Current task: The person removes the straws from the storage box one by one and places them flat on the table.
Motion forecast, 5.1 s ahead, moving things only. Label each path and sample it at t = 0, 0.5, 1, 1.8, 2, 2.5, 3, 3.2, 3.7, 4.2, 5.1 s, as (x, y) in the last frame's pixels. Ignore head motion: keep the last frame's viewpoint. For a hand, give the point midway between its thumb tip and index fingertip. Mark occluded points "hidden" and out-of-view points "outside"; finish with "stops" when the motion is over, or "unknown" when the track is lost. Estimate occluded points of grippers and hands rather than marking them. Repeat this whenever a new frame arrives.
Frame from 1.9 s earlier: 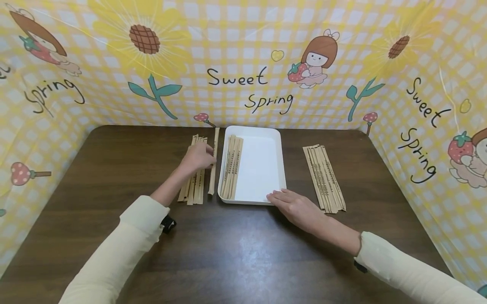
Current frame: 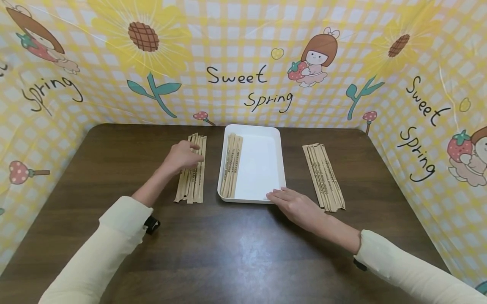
paper-wrapped straw: hidden (237, 167) (237, 167) (244, 167) (245, 167) (244, 164) (233, 157) (225, 156) (199, 160) (185, 165) (183, 168)
left hand: (193, 153) (221, 147) (234, 154) (234, 164) (234, 166) (235, 162) (226, 150) (217, 149) (191, 155) (177, 159) (176, 161)

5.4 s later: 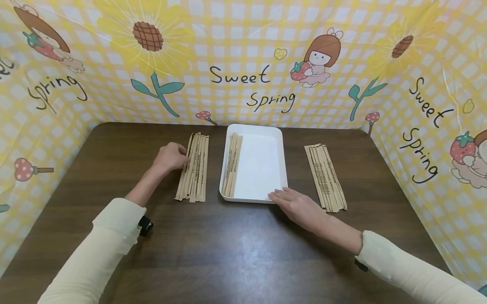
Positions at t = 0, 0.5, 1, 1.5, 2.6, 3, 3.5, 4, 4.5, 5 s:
paper-wrapped straw: hidden hidden hidden (235, 166) (236, 166) (238, 165) (227, 156) (203, 159) (185, 159) (181, 164)
left hand: (181, 155) (216, 152) (228, 160) (230, 162) (232, 165) (231, 164) (217, 154) (195, 155) (179, 156) (177, 160)

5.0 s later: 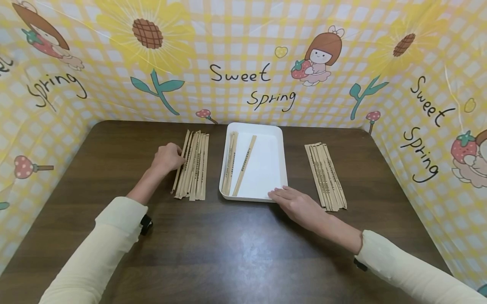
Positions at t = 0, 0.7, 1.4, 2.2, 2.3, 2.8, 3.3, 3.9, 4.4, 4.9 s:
paper-wrapped straw: (245, 165) (245, 165) (245, 165) (245, 165) (245, 165) (245, 165) (234, 154) (205, 152) (184, 156) (181, 162)
left hand: (176, 158) (180, 157) (221, 150) (237, 159) (236, 161) (234, 164) (228, 148) (196, 150) (175, 152) (173, 156)

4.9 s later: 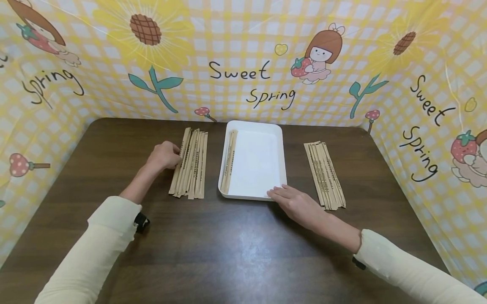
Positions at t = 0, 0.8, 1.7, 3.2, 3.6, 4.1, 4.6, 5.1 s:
paper-wrapped straw: (231, 162) (231, 162) (231, 162) (238, 163) (237, 158) (225, 154) (201, 155) (180, 156)
left hand: (171, 155) (185, 148) (231, 149) (232, 160) (230, 156) (216, 152) (191, 151) (175, 148)

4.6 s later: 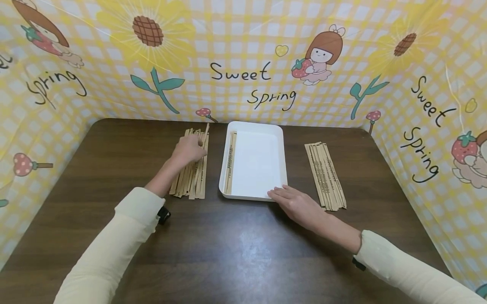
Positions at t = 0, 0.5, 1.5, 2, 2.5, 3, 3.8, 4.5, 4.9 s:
paper-wrapped straw: (202, 155) (182, 156) (174, 161) stops
paper-wrapped straw: (232, 162) (232, 162) (232, 162) (232, 162) (232, 162) (232, 162) (233, 162) (242, 165) (243, 164)
left hand: (192, 151) (176, 148) (169, 152) (174, 150) (207, 145) (227, 147) (234, 154) (233, 163) (234, 163)

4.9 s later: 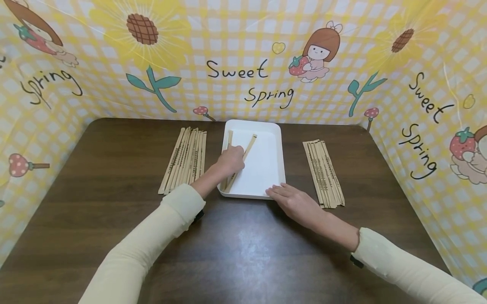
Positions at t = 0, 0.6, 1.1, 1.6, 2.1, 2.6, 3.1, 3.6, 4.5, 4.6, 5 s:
paper-wrapped straw: (241, 163) (233, 154) (207, 151) (182, 153) (172, 157) stops
left hand: (232, 162) (225, 153) (201, 149) (178, 149) (167, 151) (166, 151) (181, 144) (212, 143) (232, 154) stops

